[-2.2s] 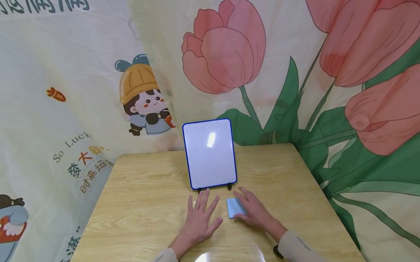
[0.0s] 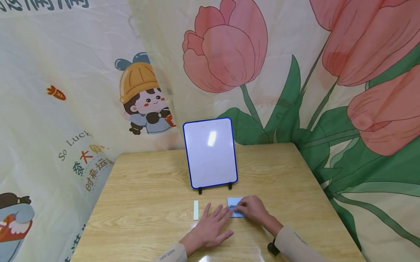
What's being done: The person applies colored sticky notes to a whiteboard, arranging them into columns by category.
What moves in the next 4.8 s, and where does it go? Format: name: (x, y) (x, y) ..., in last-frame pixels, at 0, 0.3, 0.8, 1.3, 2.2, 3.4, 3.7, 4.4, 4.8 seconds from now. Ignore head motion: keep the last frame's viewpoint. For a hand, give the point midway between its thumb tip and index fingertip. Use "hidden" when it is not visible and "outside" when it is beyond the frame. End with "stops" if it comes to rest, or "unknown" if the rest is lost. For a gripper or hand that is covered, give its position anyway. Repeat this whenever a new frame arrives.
light blue square sticky note: (235, 205) (235, 205) (235, 204) (236, 202) (237, 197) (238, 192) (239, 191) (240, 189) (240, 180)
right hand: (234, 211) (234, 210) (234, 207) (235, 204) (238, 195) (241, 188) (242, 187) (244, 185) (244, 178)

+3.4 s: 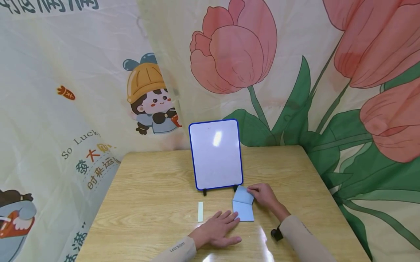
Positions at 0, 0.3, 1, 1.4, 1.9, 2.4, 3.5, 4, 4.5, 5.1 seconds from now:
light blue square sticky note: (243, 195) (244, 194) (246, 192) (246, 183) (238, 172) (229, 159) (204, 137) (201, 138) (202, 141) (203, 143)
left hand: (239, 230) (239, 230) (238, 229) (238, 229) (239, 229) (238, 228) (200, 176) (182, 148) (187, 130) (191, 129)
right hand: (246, 191) (248, 190) (249, 188) (250, 180) (242, 170) (232, 157) (207, 137) (205, 139) (204, 145) (204, 149)

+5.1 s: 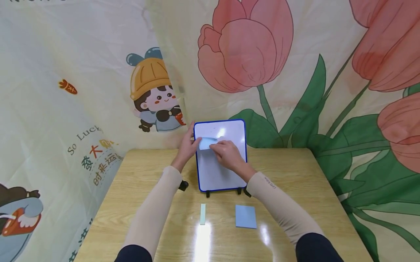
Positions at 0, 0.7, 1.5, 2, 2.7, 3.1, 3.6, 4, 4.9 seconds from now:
right hand: (209, 150) (209, 151) (199, 150) (199, 149) (207, 149) (212, 148) (207, 149) (198, 150) (209, 150)

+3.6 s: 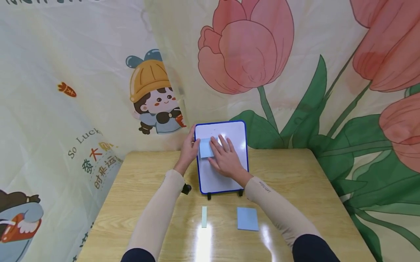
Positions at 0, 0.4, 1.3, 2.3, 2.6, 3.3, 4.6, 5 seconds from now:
left hand: (196, 131) (196, 131) (196, 131) (192, 140) (189, 154) (184, 185) (191, 209) (194, 211)
right hand: (208, 151) (199, 152) (210, 152) (229, 162) (241, 166) (262, 180) (258, 202) (251, 211)

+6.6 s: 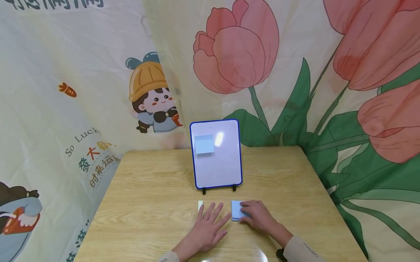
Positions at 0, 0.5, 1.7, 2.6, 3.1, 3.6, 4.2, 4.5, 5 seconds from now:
light blue square sticky note: (240, 210) (239, 208) (240, 206) (241, 203) (242, 201) (242, 199) (242, 197) (243, 196) (245, 193)
left hand: (227, 224) (231, 230) (240, 230) unknown
right hand: (238, 216) (239, 214) (240, 208) (244, 202) (244, 198) (244, 196) (245, 193) (246, 192) (250, 190)

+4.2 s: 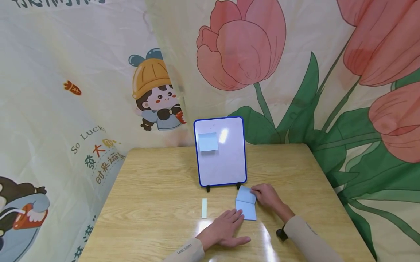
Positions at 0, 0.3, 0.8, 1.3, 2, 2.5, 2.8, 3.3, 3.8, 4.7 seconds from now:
light blue square sticky note: (246, 195) (247, 194) (249, 191) (251, 190) (255, 188) (254, 185) (253, 179) (245, 172) (236, 169) (220, 164)
right hand: (249, 192) (250, 190) (254, 189) (256, 188) (260, 187) (261, 184) (259, 179) (251, 172) (241, 168) (226, 163)

